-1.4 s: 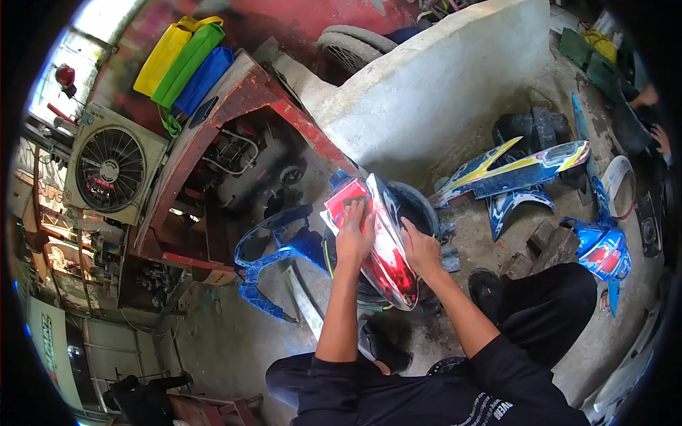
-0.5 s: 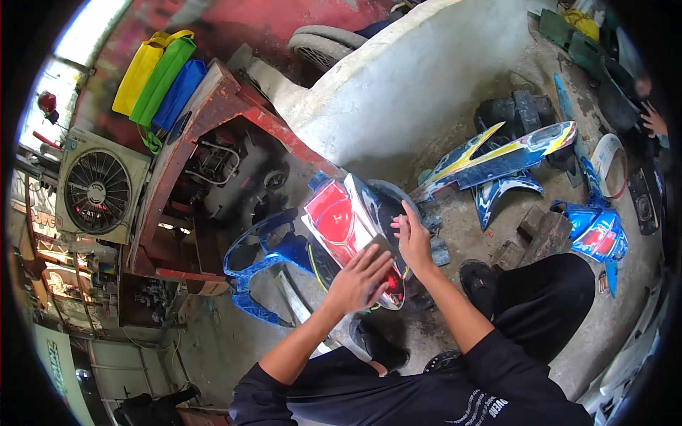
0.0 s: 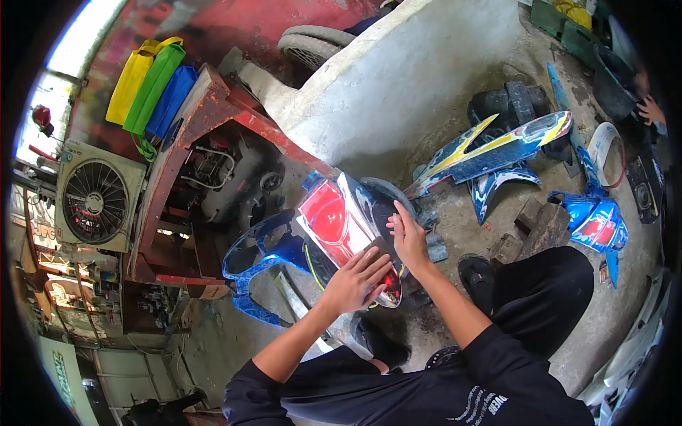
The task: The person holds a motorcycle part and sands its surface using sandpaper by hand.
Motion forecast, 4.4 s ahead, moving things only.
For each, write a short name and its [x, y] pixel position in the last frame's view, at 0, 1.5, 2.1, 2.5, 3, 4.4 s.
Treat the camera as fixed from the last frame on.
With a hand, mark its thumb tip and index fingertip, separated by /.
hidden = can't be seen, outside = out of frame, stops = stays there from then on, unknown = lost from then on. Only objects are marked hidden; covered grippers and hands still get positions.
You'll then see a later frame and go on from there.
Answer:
piece of sandpaper: [375, 253] [326, 225] [329, 209] [321, 200] [328, 204] [341, 232]
left hand: [384, 287]/[390, 263] [358, 230]/[328, 213] [357, 215]/[335, 197] [354, 205]/[327, 189] [357, 207]/[334, 193] [366, 233]/[340, 221]
right hand: [396, 219]/[396, 201] [363, 214]/[371, 198] [364, 212]/[369, 197] [365, 212]/[369, 199] [371, 210]/[371, 198] [379, 209]/[377, 199]

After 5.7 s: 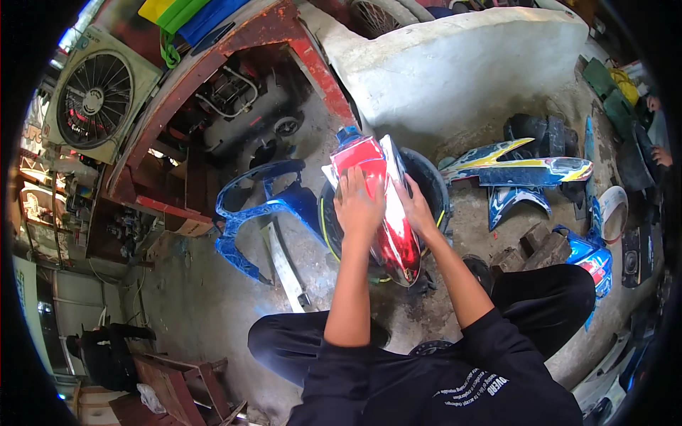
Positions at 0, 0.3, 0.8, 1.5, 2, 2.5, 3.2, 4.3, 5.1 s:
piece of sandpaper: [353, 180] [365, 196] [353, 176] [357, 182] [344, 180] [362, 197] [355, 174] [358, 184] [343, 189]
left hand: [383, 186]/[356, 170] [395, 195]/[368, 179] [388, 180]/[362, 163] [394, 182]/[362, 166] [382, 178]/[348, 169] [395, 191]/[360, 183] [392, 178]/[362, 160] [395, 179]/[358, 168] [391, 171]/[348, 173]
right hand: [398, 184]/[407, 174] [403, 184]/[411, 175] [404, 182]/[406, 174] [408, 183]/[409, 175] stops

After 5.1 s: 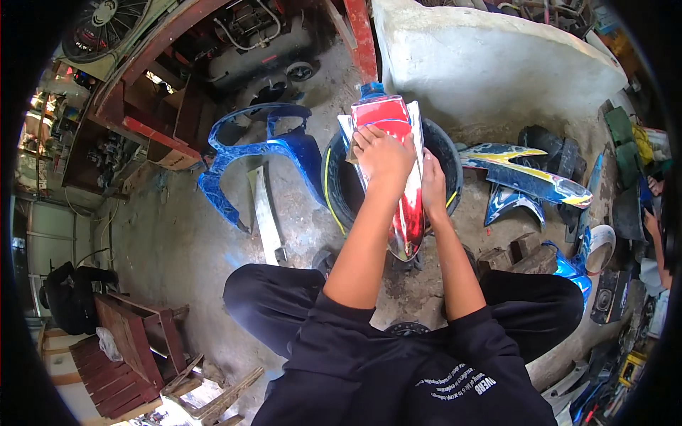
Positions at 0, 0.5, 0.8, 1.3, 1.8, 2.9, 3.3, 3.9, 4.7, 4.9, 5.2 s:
piece of sandpaper: [361, 144] [383, 156] [369, 140] [383, 169] [372, 150] [391, 153] [393, 159] [381, 149] [385, 143] [381, 146] [374, 135]
left hand: [416, 139]/[370, 129] [431, 158]/[389, 138] [423, 147]/[381, 125] [434, 165]/[388, 146] [425, 148]/[377, 133] [430, 160]/[398, 135] [423, 174]/[412, 144] [401, 157]/[394, 138] [412, 153]/[385, 131] [414, 154]/[377, 135] [411, 141]/[372, 126]

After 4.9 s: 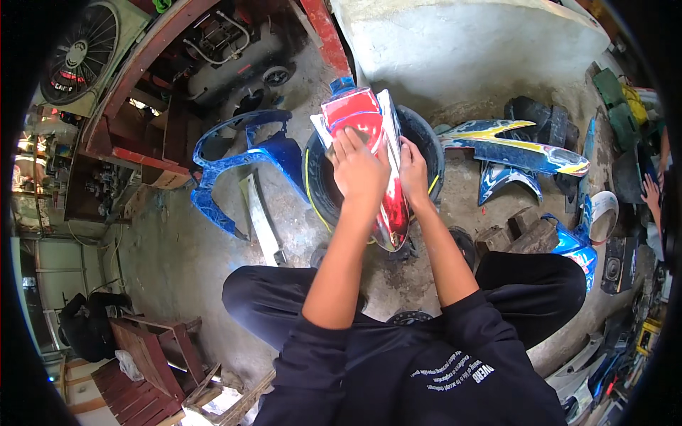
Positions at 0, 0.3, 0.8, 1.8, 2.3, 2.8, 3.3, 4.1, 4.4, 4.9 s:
piece of sandpaper: [348, 140] [340, 129] [336, 124] [355, 125] [357, 123] [335, 106] [343, 116] [342, 119] [336, 113] [341, 120]
left hand: [383, 143]/[343, 130] [378, 130]/[337, 121] [377, 123]/[335, 114] [389, 123]/[348, 109] [392, 122]/[354, 106] [380, 110]/[342, 92] [385, 120]/[349, 101] [382, 123]/[345, 106] [380, 120]/[341, 102] [378, 134]/[344, 114]

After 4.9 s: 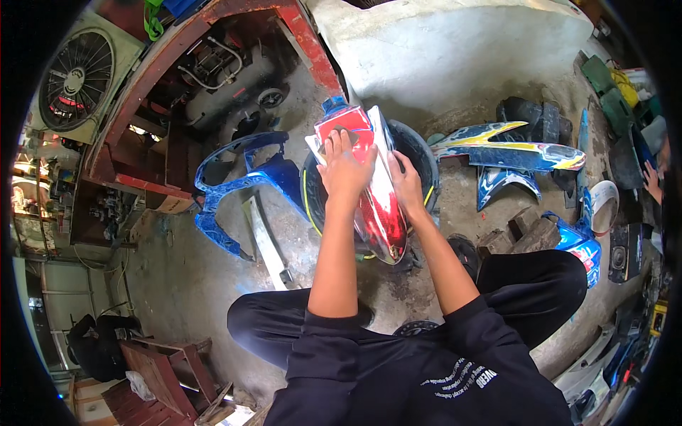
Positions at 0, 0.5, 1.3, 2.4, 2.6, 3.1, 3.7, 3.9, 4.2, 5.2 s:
piece of sandpaper: [338, 141] [339, 151] [333, 156] [354, 174] [335, 164] [354, 171] [328, 156] [344, 170] [340, 164] [335, 158]
left hand: [374, 151]/[341, 134] [372, 156]/[338, 142] [359, 153]/[327, 148] [381, 164]/[339, 161] [368, 155]/[331, 158] [380, 168]/[344, 162] [354, 150]/[325, 153] [373, 166]/[341, 163] [370, 156]/[339, 156] [360, 153]/[331, 152]

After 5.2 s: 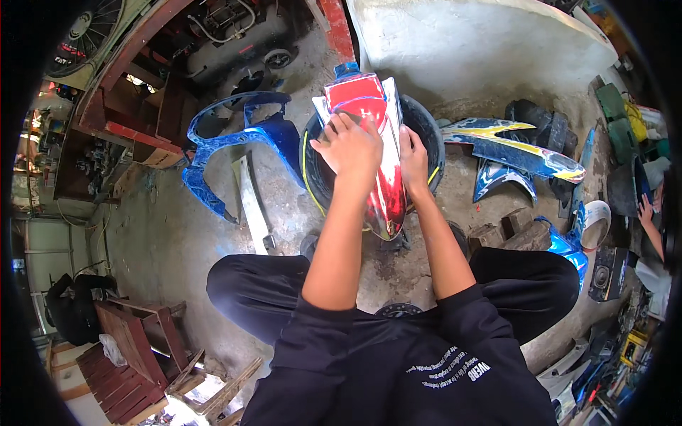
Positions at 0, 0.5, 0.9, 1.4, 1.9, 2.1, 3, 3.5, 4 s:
piece of sandpaper: [343, 124] [345, 128] [348, 128] [334, 118] [345, 128] [351, 127] [338, 120] [349, 128] [356, 132]

